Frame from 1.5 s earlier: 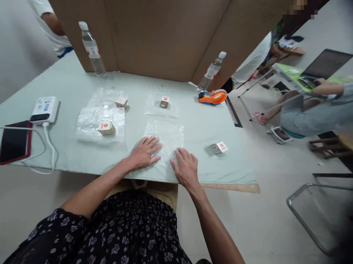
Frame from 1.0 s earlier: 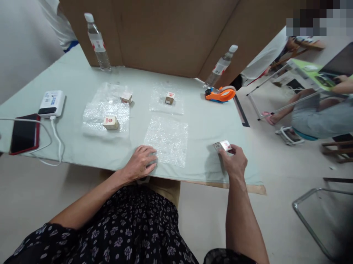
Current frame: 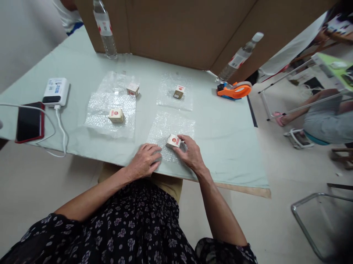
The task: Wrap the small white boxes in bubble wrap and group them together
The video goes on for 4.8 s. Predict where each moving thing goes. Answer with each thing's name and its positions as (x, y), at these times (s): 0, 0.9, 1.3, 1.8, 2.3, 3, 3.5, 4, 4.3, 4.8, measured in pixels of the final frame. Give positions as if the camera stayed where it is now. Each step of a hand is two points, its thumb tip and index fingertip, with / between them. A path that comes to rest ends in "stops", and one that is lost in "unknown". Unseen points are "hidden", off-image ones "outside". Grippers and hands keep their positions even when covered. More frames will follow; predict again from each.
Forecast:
left hand: (159, 161)/(162, 157) (166, 158)/(169, 150) (167, 150)/(168, 152) (168, 147)/(170, 148) (172, 139)/(172, 141) (172, 141)/(171, 142) (156, 135)/(157, 132) (157, 141)/(149, 135) (157, 140)/(146, 130) (158, 137)/(155, 140)
right hand: (174, 146)/(176, 136) (176, 155)/(172, 154) (177, 146)/(177, 135) (174, 145)/(174, 137) (178, 142)/(178, 145) (187, 143)/(184, 141) (170, 146)/(167, 142) stops

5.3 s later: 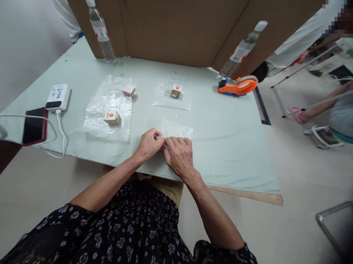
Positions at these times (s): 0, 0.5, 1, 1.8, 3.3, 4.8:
clear bubble wrap sheet: (175, 131) (174, 131) (176, 139) (175, 137) (171, 134) (171, 136)
left hand: (162, 140)/(161, 139) (166, 143)/(167, 146) (167, 145)/(169, 147) (166, 146)/(170, 146) (167, 146)/(175, 143) (170, 146)/(175, 138)
right hand: (165, 146)/(164, 143) (169, 150)/(165, 148) (184, 150)/(197, 145) (180, 149)/(189, 160) (172, 148)/(170, 145) (175, 131)/(180, 132)

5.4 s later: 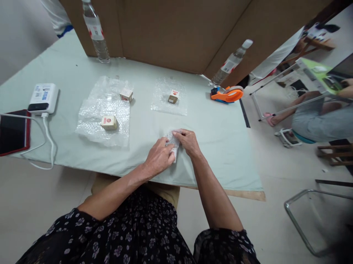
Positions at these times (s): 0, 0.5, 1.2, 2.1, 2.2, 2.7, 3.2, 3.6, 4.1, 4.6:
small white box with red logo: (173, 153) (169, 153) (169, 155) (166, 154) (165, 153) (165, 153) (164, 152) (164, 152) (168, 152) (189, 136)
clear bubble wrap sheet: (173, 144) (170, 151) (169, 154) (165, 153) (165, 152) (166, 151) (164, 151) (164, 151) (167, 151) (187, 135)
left hand: (171, 153)/(174, 149) (169, 151)/(169, 141) (165, 151)/(166, 148) (166, 158)/(165, 137) (165, 157)/(164, 137) (164, 155)/(166, 138) (165, 151)/(165, 142) (165, 149)/(165, 142) (167, 147)/(166, 141) (177, 140)/(171, 126)
right hand: (172, 132)/(174, 136) (173, 144)/(169, 145) (168, 162)/(167, 146) (169, 148)/(166, 149) (169, 146)/(166, 147) (170, 139)/(170, 141) (168, 146)/(165, 147) (167, 146)/(163, 148) (166, 162)/(172, 137) (185, 142)/(191, 125)

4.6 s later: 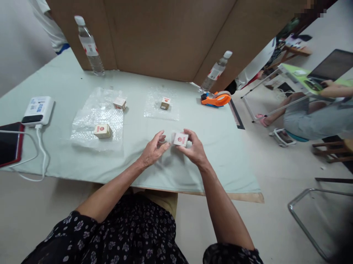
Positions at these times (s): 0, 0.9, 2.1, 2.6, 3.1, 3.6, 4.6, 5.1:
small white box with red logo: (180, 140) (190, 118) (200, 122) stops
clear bubble wrap sheet: (179, 139) (189, 118) (199, 122) stops
small white box with red logo: (165, 103) (165, 103) (164, 114) (156, 150) (152, 155) (153, 152) (143, 162) (140, 164)
clear bubble wrap sheet: (162, 104) (162, 104) (159, 116) (151, 146) (147, 152) (151, 143) (143, 150) (143, 150)
left hand: (169, 144)/(164, 132) (160, 132)/(165, 127) (160, 131)/(162, 132) (149, 175)/(151, 177) (146, 176)/(149, 178) (148, 160)/(152, 160) (141, 156)/(142, 157) (142, 155)/(144, 155)
right hand: (177, 146)/(182, 130) (189, 127)/(195, 119) (191, 126)/(194, 114) (157, 156)/(157, 144) (154, 159)/(152, 147) (154, 157)/(153, 146) (147, 157)/(151, 159) (145, 169)/(140, 164)

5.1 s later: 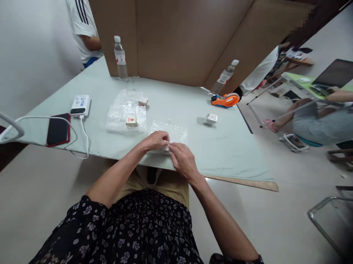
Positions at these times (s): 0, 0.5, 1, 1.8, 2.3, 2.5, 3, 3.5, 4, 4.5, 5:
small white box with red logo: (167, 148) hidden hidden (169, 148) (173, 150) (173, 150) (173, 149) (172, 149) (170, 148) (171, 146) (174, 151)
clear bubble wrap sheet: (168, 137) (167, 138) (171, 134) (176, 135) (175, 140) (176, 139) (176, 138) (173, 137) (171, 137) (172, 134) (173, 139)
left hand: (167, 142)/(168, 143) (151, 145)/(142, 141) (156, 146)/(154, 146) (164, 150)/(170, 151) (168, 148)/(170, 150) (168, 149)/(170, 151) (169, 150)/(170, 151) (169, 149)/(173, 151) (169, 152)/(172, 135) (171, 145)/(171, 134) (171, 147)/(176, 137)
right hand: (172, 152)/(167, 148) (167, 151)/(163, 146) (167, 151)/(164, 147) (173, 153)/(167, 142) (184, 154)/(191, 149) (181, 149)/(188, 144) (180, 146)/(187, 139) (176, 143)/(178, 134) (175, 149)/(170, 137) (175, 151)/(168, 132) (173, 131)/(177, 132)

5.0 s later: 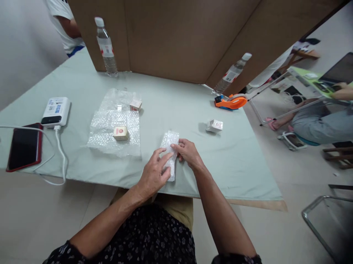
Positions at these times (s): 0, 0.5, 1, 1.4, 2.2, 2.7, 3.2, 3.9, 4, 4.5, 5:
small white box with red logo: (170, 172) (171, 172) (168, 166) (168, 168) (165, 177) (169, 168) (164, 167) (165, 168) (164, 167) stops
clear bubble wrap sheet: (169, 155) (170, 157) (170, 159) (168, 166) (165, 176) (169, 165) (165, 164) stops
left hand: (167, 166)/(173, 154) (168, 166)/(176, 162) (166, 162)/(168, 160) (166, 163)/(169, 156) (157, 179)/(168, 165) (167, 165)/(165, 162) (169, 166)/(168, 158) (169, 167)/(168, 158) (170, 165)/(168, 156) (168, 164)/(165, 153) (168, 162)/(166, 152)
right hand: (169, 144)/(174, 144) (171, 140)/(171, 142) (173, 148)/(170, 149) (170, 166)/(164, 162) (170, 179)/(164, 170) (169, 174)/(169, 156) (167, 168)/(171, 153) (169, 168)/(168, 155) (170, 167)/(173, 148) (170, 162)/(172, 149) (170, 144)/(170, 150)

